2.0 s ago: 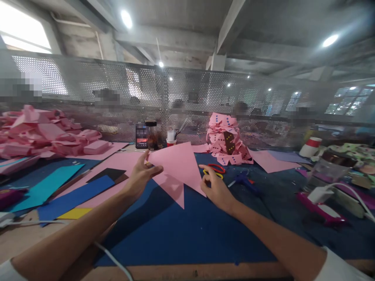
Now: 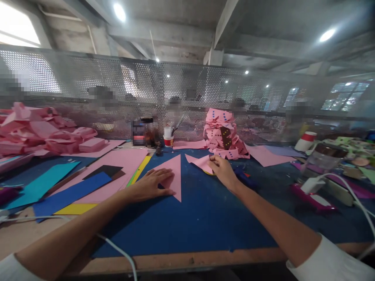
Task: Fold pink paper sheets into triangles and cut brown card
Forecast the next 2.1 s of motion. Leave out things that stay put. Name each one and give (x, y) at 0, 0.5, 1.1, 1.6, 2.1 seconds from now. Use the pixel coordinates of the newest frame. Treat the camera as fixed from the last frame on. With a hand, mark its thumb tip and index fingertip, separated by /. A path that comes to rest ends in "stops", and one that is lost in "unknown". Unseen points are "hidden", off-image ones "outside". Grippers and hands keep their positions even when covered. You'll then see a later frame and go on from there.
pink paper triangle: (201, 162) (200, 163) (208, 156) stops
pink paper triangle: (172, 173) (172, 174) (174, 175) (170, 159) (136, 138)
left hand: (172, 192)/(175, 171) (173, 184)/(174, 172) (172, 183)/(171, 170) (162, 163)/(159, 164) (128, 140)/(131, 144)
right hand: (208, 162)/(207, 163) (207, 162)/(207, 163) (214, 155)/(213, 157) stops

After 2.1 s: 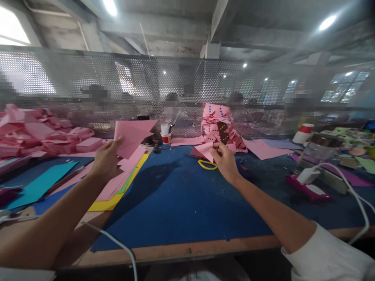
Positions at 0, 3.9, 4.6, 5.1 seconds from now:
pink paper triangle: (206, 150) (186, 167) stops
right hand: (211, 149)/(211, 150) (195, 169)/(194, 169) (194, 171)/(193, 170) (194, 171)/(193, 172)

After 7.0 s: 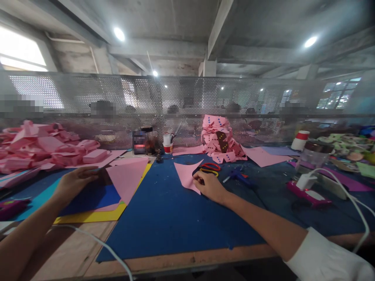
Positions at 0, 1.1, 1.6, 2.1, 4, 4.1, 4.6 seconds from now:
pink paper triangle: (187, 175) (187, 175) (155, 166) (121, 167) hidden hidden hidden
brown card: (91, 170) (84, 168) (80, 167) hidden (166, 183) (174, 189) (178, 182)
left hand: (103, 175)/(100, 168) (73, 165)/(64, 162) (66, 163)/(58, 160) unknown
right hand: (195, 182)/(193, 182) (195, 181)/(193, 182) (156, 159)/(155, 159) (137, 157)/(136, 157) (210, 169)/(208, 169) (211, 167)/(209, 166) (213, 171)/(211, 166)

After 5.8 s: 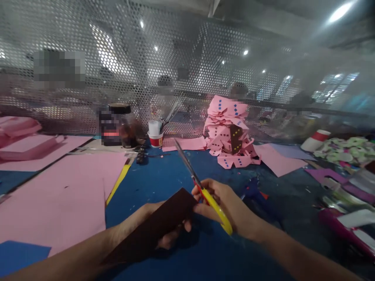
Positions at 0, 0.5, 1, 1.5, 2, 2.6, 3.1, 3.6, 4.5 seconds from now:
brown card: (157, 225) (174, 211) (175, 191) (179, 200) (163, 176) (159, 173) (163, 175) (181, 234) (189, 189)
red and yellow scissors: (204, 192) (211, 185) (216, 187) (209, 192) (213, 204) (212, 214) (215, 206) (224, 197) (248, 188)
left hand: (176, 209)/(189, 223) (178, 200)/(185, 211) (176, 188)/(182, 181) (183, 201)/(187, 191) (169, 178)/(172, 171) (167, 175)/(173, 168) (170, 180)/(176, 172) (186, 241)/(196, 222) (176, 243)/(195, 199)
right hand: (192, 212)/(195, 194) (197, 195)/(202, 184) (195, 194)/(202, 185) (194, 200)/(198, 190) (203, 210)/(209, 213) (204, 217)/(213, 221) (208, 208)/(215, 213) (211, 204)/(210, 198) (222, 182)/(222, 178)

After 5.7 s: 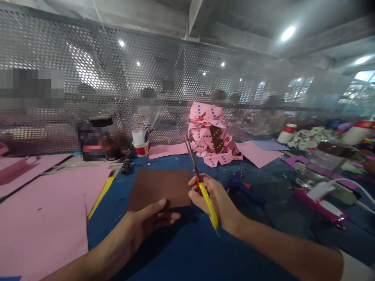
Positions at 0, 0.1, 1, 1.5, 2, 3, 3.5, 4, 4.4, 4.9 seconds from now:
brown card: (161, 189) (161, 189) (165, 214) (154, 187) (150, 185) (153, 187) stops
left hand: (169, 202)/(172, 206) (169, 202)/(172, 205) (160, 199)/(160, 196) (149, 177)/(147, 176) (146, 175)/(143, 177) (149, 178)/(147, 177) stops
right hand: (191, 194)/(191, 185) (191, 194)/(190, 186) (194, 185)/(194, 188) (200, 197)/(203, 197) (201, 196)/(206, 194) (200, 197)/(206, 196) stops

